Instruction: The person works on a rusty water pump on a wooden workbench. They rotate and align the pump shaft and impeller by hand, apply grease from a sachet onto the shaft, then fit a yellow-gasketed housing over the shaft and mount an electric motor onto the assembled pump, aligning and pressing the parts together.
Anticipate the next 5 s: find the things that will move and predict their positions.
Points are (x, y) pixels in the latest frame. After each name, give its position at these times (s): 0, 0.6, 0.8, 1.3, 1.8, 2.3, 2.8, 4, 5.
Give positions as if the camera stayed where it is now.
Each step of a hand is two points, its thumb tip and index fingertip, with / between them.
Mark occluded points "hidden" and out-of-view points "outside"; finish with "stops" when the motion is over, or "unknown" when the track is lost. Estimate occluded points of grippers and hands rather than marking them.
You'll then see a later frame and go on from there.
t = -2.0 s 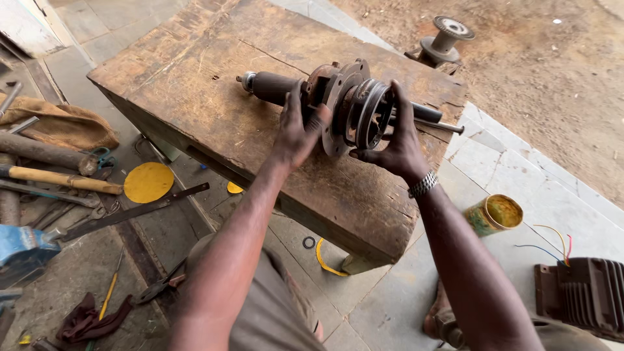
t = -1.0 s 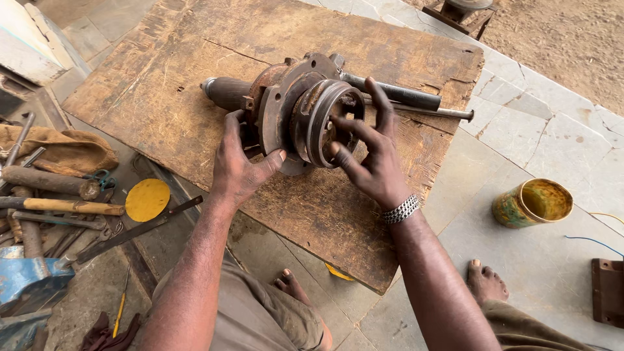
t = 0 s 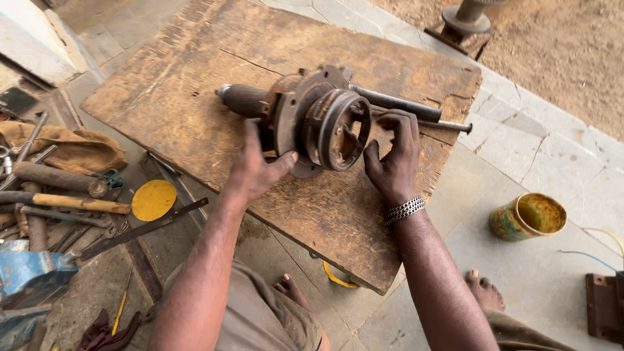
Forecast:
rusty pump rotor and impeller assembly: (294, 119) (292, 118) (292, 109) (275, 120) (280, 122) stops
left hand: (298, 158)/(247, 118) (294, 83)/(283, 58) (283, 105)/(284, 89) (251, 115)/(267, 113) (273, 118)/(265, 108) (274, 127)/(264, 107) (277, 129)/(267, 113) (278, 128)/(269, 109) (279, 128)/(269, 106)
right hand: (375, 139)/(380, 120) (336, 180)/(375, 106) (332, 170)/(379, 100) (327, 184)/(374, 108) (329, 190)/(373, 113) stops

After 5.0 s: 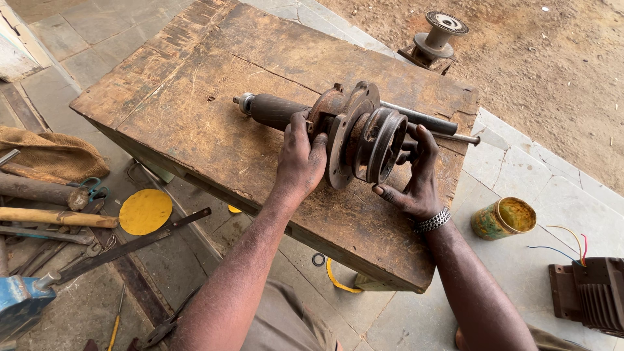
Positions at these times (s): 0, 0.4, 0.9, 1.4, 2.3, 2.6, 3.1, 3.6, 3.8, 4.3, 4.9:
rusty pump rotor and impeller assembly: (337, 130) (336, 130) (331, 135) (330, 132) (323, 135) (306, 136) (306, 136) (306, 136) (306, 136) (307, 129) (305, 125)
steel-handled hammer: (411, 115) (411, 115) (395, 112) (394, 114) outside (278, 25) (300, 42) (183, 77) (193, 91) stops
long steel punch rod: (449, 137) (449, 137) (449, 137) (474, 147) (412, 111) (292, 154) (280, 117) (283, 132) (285, 137) (164, 118) (165, 97)
left hand: (323, 135)/(311, 114) (322, 134)/(310, 115) (314, 140)/(303, 132) (315, 141)/(298, 116) (321, 113)/(335, 121) (320, 127)/(333, 138) (296, 115)/(312, 121) (289, 120)/(310, 126) (289, 122)/(307, 130) (182, 127)/(169, 132) (217, 121)/(206, 108)
right hand: (375, 192)/(422, 125) (401, 165)/(434, 124) (405, 133)/(412, 106) (415, 123)/(413, 117) (415, 37)/outside (293, 87)/(299, 38) (310, 72)/(301, 34) (168, 85)/(177, 71) (214, 75)/(195, 51) (337, 85)/(342, 80) (339, 82)/(341, 78)

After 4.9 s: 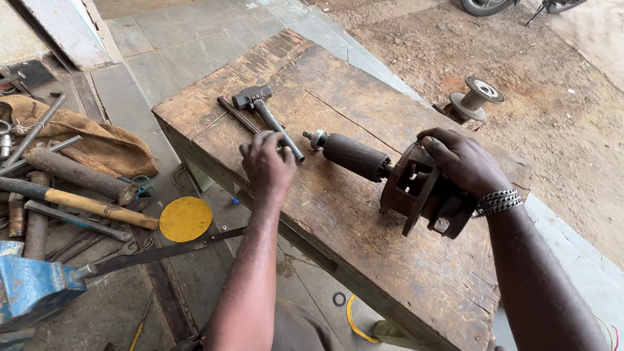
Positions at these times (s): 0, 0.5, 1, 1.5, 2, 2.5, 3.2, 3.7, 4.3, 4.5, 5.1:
rusty pump rotor and impeller assembly: (409, 183) (432, 189) (450, 188) (460, 188) (460, 188) (460, 187) (438, 184) (411, 172) (408, 161) (410, 154) (426, 183)
left hand: (287, 150)/(280, 137) (324, 150)/(313, 138) (441, 203)/(437, 164) (444, 206)/(424, 165) (437, 201)/(421, 165) (438, 201)/(421, 165) (388, 161)/(380, 154) (404, 183)/(393, 182) (414, 162)/(406, 166) (420, 163)/(410, 158) (432, 184)/(418, 187)
right hand: (428, 143)/(423, 137) (452, 128)/(460, 112) (456, 213)/(487, 181) (466, 212)/(471, 188) (466, 212)/(471, 188) (466, 211)/(471, 188) (476, 220)/(489, 188) (443, 225)/(463, 194) (434, 219)/(468, 188) (430, 220)/(476, 182) (475, 224)/(493, 195)

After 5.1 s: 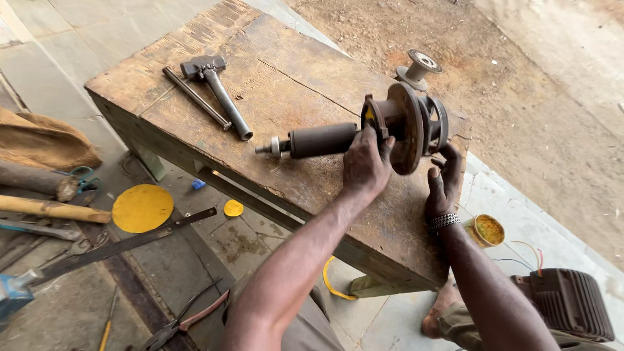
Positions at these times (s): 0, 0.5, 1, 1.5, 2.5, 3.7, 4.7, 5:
rusty pump rotor and impeller assembly: (388, 129) (388, 144) (387, 116) (383, 121) (385, 135) stops
left hand: (391, 136)/(379, 142) (378, 124)/(364, 133) (378, 124)/(369, 125) (367, 133)/(364, 121) (363, 143)/(358, 142) (343, 148)/(351, 132) (363, 138)/(362, 133) (366, 137)/(363, 135)
right hand: (431, 167)/(443, 141) (428, 177)/(441, 162) (413, 152)/(420, 147) (418, 156)/(425, 158) (409, 178)/(420, 153) (421, 170)/(430, 161) stops

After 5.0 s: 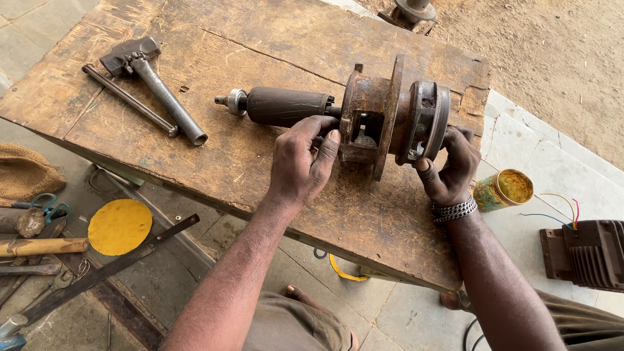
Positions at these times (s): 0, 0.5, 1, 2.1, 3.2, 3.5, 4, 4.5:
left hand: (338, 130)/(336, 123) (337, 129)/(335, 128) (335, 131)/(335, 130) (345, 173)/(347, 107) (350, 159)/(341, 110) (349, 160)/(338, 109) (348, 161)/(340, 110) (354, 163)/(340, 111)
right hand: (417, 161)/(425, 141) (416, 160)/(427, 139) (448, 154)/(432, 141) (431, 136)/(455, 93) (451, 139)/(445, 111) (453, 138)/(446, 112) (450, 139)/(444, 115) (447, 123)/(445, 113)

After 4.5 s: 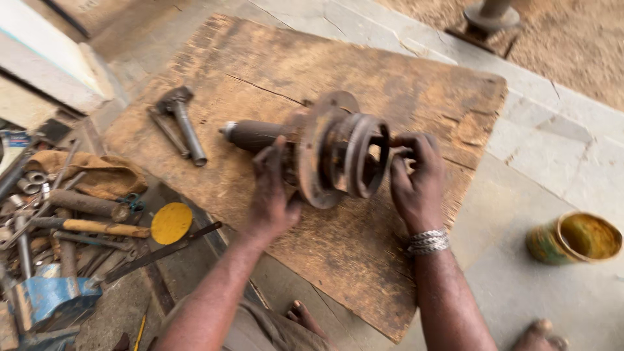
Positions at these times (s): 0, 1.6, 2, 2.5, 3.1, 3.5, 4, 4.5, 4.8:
yellow and white grease sachet: hidden outside outside (343, 283) (332, 280) (339, 259) (349, 265) (337, 271) (334, 270)
left hand: (315, 188)/(283, 142) outside outside (326, 253)/(326, 239) (330, 257)/(318, 258) (332, 262)/(333, 245) (337, 265)/(333, 261) (330, 260)/(329, 248) (334, 257)/(321, 249)

